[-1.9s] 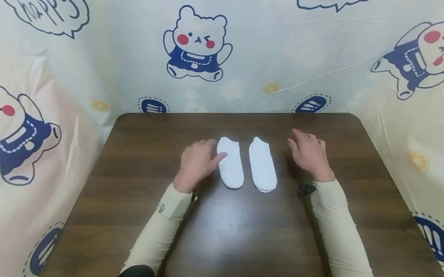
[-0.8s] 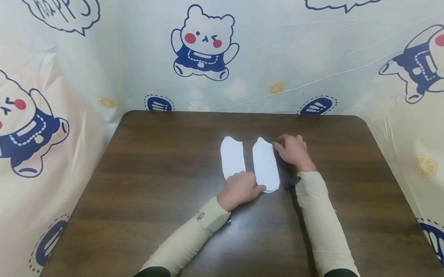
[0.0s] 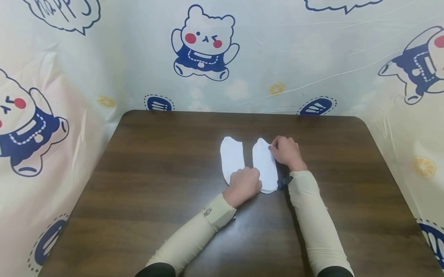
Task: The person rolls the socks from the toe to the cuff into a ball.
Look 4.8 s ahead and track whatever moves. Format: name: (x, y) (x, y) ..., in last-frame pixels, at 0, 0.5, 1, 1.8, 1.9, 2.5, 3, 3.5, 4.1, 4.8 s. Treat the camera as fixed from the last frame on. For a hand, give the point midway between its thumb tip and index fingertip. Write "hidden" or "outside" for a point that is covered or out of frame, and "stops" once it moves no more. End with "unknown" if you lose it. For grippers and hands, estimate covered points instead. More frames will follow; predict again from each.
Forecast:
white ankle sock: (265, 165) (263, 155) (260, 158) (232, 158) (232, 158) (232, 160) stops
left hand: (249, 184) (247, 176) (241, 177) (212, 180) (212, 180) (217, 183) (219, 169) (225, 183) (227, 187) (229, 178)
right hand: (265, 147) (267, 136) (262, 136) (233, 134) (233, 135) (233, 141) (236, 136) (239, 172) (237, 184) (237, 177)

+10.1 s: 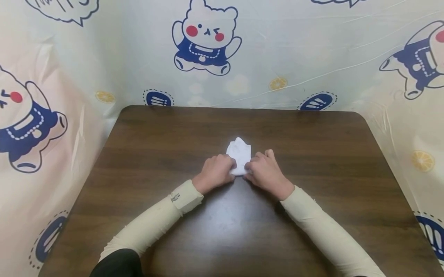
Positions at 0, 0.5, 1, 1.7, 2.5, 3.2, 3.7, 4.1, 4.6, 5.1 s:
white ankle sock: (239, 158) (239, 157) (240, 162) (239, 163) (240, 163) (240, 165) stops
left hand: (226, 173) (225, 173) (224, 174) (225, 166) (227, 174) (228, 171) (229, 169) (228, 166) (232, 164) (233, 172)
right hand: (240, 173) (240, 170) (240, 171) (241, 168) (241, 174) (242, 172) (244, 172) (245, 169) (242, 164) (241, 172)

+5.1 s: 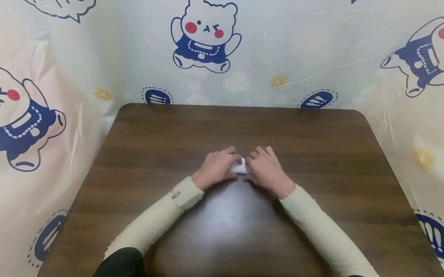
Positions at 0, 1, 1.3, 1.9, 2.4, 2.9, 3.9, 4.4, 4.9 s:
white ankle sock: (240, 166) (244, 163) (247, 158) (248, 160) (249, 160) (250, 158) (251, 153) (252, 152) (251, 156)
white ankle sock: (240, 167) (244, 163) (247, 158) (248, 160) (249, 160) (250, 158) (251, 153) (252, 152) (251, 156)
left hand: (232, 171) (234, 163) (236, 159) (238, 162) (240, 164) (241, 164) (237, 153) (239, 148) (237, 146)
right hand: (240, 170) (245, 165) (245, 160) (245, 153) (241, 149) (247, 151) (246, 149) (248, 148) (248, 151)

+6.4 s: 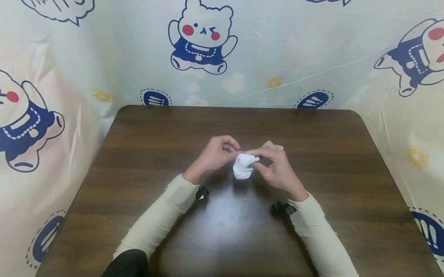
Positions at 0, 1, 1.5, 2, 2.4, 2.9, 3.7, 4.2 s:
white ankle sock: (244, 165) (255, 155) (264, 143) (267, 136) (265, 134) (245, 149) (246, 144) (252, 139)
white ankle sock: (244, 165) (255, 155) (264, 143) (267, 136) (265, 134) (245, 149) (246, 144) (252, 139)
left hand: (235, 151) (240, 161) (240, 154) (245, 155) (238, 145) (241, 146) (237, 140) (239, 138)
right hand: (241, 159) (253, 151) (263, 137) (266, 132) (263, 130) (249, 144) (251, 142) (254, 139)

